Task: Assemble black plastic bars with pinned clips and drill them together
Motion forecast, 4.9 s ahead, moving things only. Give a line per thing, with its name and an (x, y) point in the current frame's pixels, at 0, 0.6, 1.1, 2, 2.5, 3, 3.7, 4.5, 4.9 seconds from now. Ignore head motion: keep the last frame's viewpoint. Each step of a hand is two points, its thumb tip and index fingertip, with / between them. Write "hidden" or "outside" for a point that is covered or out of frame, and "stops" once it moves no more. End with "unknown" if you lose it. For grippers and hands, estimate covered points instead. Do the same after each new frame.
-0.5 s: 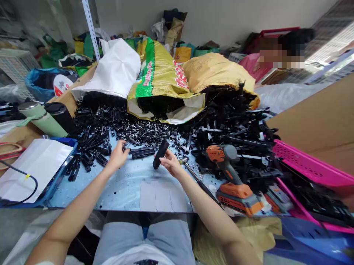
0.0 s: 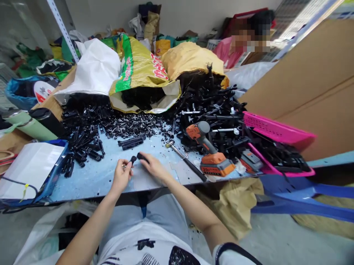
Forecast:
black plastic bar: (143, 158) (148, 161) (142, 159) (153, 170) (151, 171) (148, 163) (164, 153) (148, 168) (135, 167)
short black plastic clip: (132, 160) (138, 164) (132, 164) (144, 173) (139, 173) (141, 160) (144, 166) (147, 171) (132, 178)
left hand: (131, 161)/(130, 162) (139, 167)/(141, 158) (136, 164)/(131, 152) (135, 175)/(144, 173) (137, 176)/(137, 169) (138, 164)/(139, 151) (134, 151)/(131, 141) (136, 170)/(145, 161) (130, 178)/(132, 169)
right hand: (141, 161)/(139, 154) (144, 167)/(140, 153) (139, 167)/(139, 149) (155, 168)/(151, 165) (154, 174)/(149, 163) (146, 164)/(142, 149) (163, 142)/(152, 142) (174, 128)/(170, 130) (155, 162)/(150, 156)

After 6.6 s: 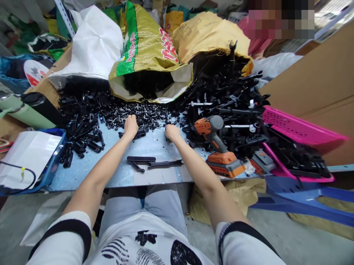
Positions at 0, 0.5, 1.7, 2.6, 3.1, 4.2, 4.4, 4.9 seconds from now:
black plastic bar: (141, 159) (141, 159) (142, 160) (167, 224) (135, 143) (132, 143) stops
black plastic bar: hidden hidden hidden hidden hidden (152, 99) (152, 129) (151, 161)
short black plastic clip: hidden hidden hidden hidden hidden hidden (99, 113) (135, 163)
left hand: (133, 121)/(136, 119) (122, 159)/(125, 156) (128, 161)/(132, 157) (138, 213)/(154, 204) (142, 147)/(143, 135) unknown
right hand: (167, 130)/(167, 130) (156, 156)/(154, 155) (156, 159)/(153, 158) (166, 200)/(155, 198) (156, 108)/(156, 105) (154, 106)/(153, 103) (151, 136)/(150, 128) (154, 166)/(153, 153)

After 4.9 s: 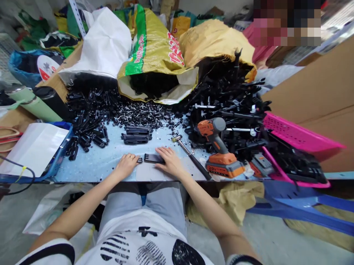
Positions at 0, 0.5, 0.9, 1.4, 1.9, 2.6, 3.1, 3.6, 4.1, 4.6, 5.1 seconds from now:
black plastic bar: (154, 158) (154, 153) (156, 158) (158, 150) (156, 148) (147, 148) (147, 162) (147, 163) (142, 161) (140, 162) (151, 162)
short black plastic clip: (139, 160) (145, 153) (149, 152) (149, 151) (148, 147) (141, 147) (134, 166) hidden hidden hidden (139, 172)
forked black plastic arm: hidden hidden hidden hidden hidden hidden hidden (157, 138) (166, 165) (169, 161) (172, 164)
left hand: (139, 163)/(141, 159) (143, 154)/(145, 145) (144, 152)/(147, 143) (147, 155)/(149, 147) (147, 151)/(150, 141) (140, 148)/(142, 142) (136, 166)/(132, 157) (153, 152)/(157, 148) (151, 162)/(153, 157) (156, 171)/(152, 162) (162, 127)/(162, 128)
right hand: (157, 163)/(157, 151) (149, 163)/(144, 152) (157, 153)/(153, 143) (154, 156)/(151, 142) (151, 154)/(149, 140) (146, 149)/(143, 140) (177, 112)/(179, 110) (168, 151)/(164, 141) (165, 173)/(168, 170) (161, 168)/(165, 165) (171, 161)/(172, 157)

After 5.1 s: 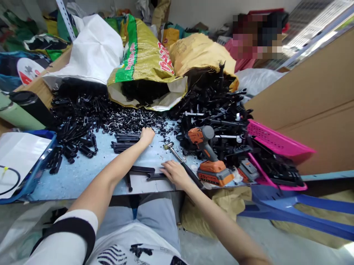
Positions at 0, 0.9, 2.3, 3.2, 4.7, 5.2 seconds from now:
black plastic bar: (142, 170) (140, 169) (141, 171) (140, 170) (124, 150) (122, 153)
short black plastic clip: (129, 182) (128, 180) (133, 174) hidden hidden hidden
left hand: (152, 133)/(153, 134) (118, 168)/(125, 169) (135, 176)/(131, 179) (152, 179)/(150, 167) (132, 153)/(129, 143) (96, 138)/(94, 139)
right hand: (162, 169)/(162, 165) (157, 168)/(155, 166) (136, 171)/(126, 162) (157, 178)/(151, 168) (142, 100)/(144, 101) (146, 105)/(151, 106)

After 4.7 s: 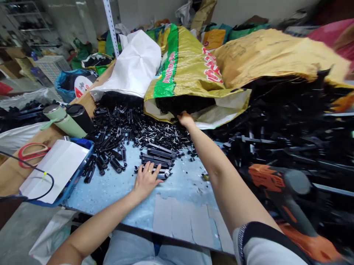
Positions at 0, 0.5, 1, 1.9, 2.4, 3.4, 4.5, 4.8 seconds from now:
black plastic bar: hidden (182, 121) (186, 200) (173, 206) (176, 203) (167, 197) (146, 200) (145, 201)
short black plastic clip: hidden hidden (159, 197) (159, 197) (165, 202) (165, 219) hidden hidden
left hand: (161, 180)/(160, 167) (125, 154)/(123, 154) (155, 201)/(153, 203) (162, 207)/(161, 191) (166, 217)/(170, 201) (165, 207)/(166, 194) (167, 222)/(164, 202) (166, 229)/(164, 205)
right hand: (177, 115)/(180, 116) (184, 123)/(189, 125) (196, 210)/(196, 191) (176, 201)/(169, 187) (174, 218)/(170, 194) (230, 138)/(225, 137) (176, 229)/(180, 219) (179, 233)/(180, 222)

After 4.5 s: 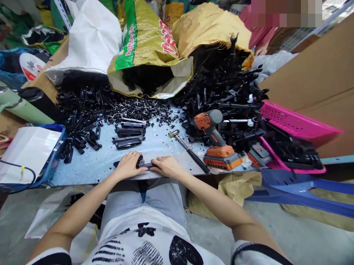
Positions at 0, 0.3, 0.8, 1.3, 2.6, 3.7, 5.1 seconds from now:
black plastic bar: (128, 162) (128, 162) (143, 155) (145, 155) (144, 155) (146, 162) (127, 155)
forked black plastic arm: (153, 165) (151, 166) (168, 157) (168, 157) (168, 157) (162, 163) hidden
left hand: (145, 167)/(142, 157) (144, 171)/(141, 157) (161, 163)/(158, 152) (159, 124)/(159, 126) (131, 153)/(129, 150) (146, 164)/(143, 164) (132, 158)/(132, 144)
right hand: (151, 169)/(155, 165) (152, 168)/(154, 164) (185, 149)/(185, 135) (236, 107)/(250, 88) (156, 150)/(159, 149) (160, 172)/(170, 163) (122, 130)/(125, 126)

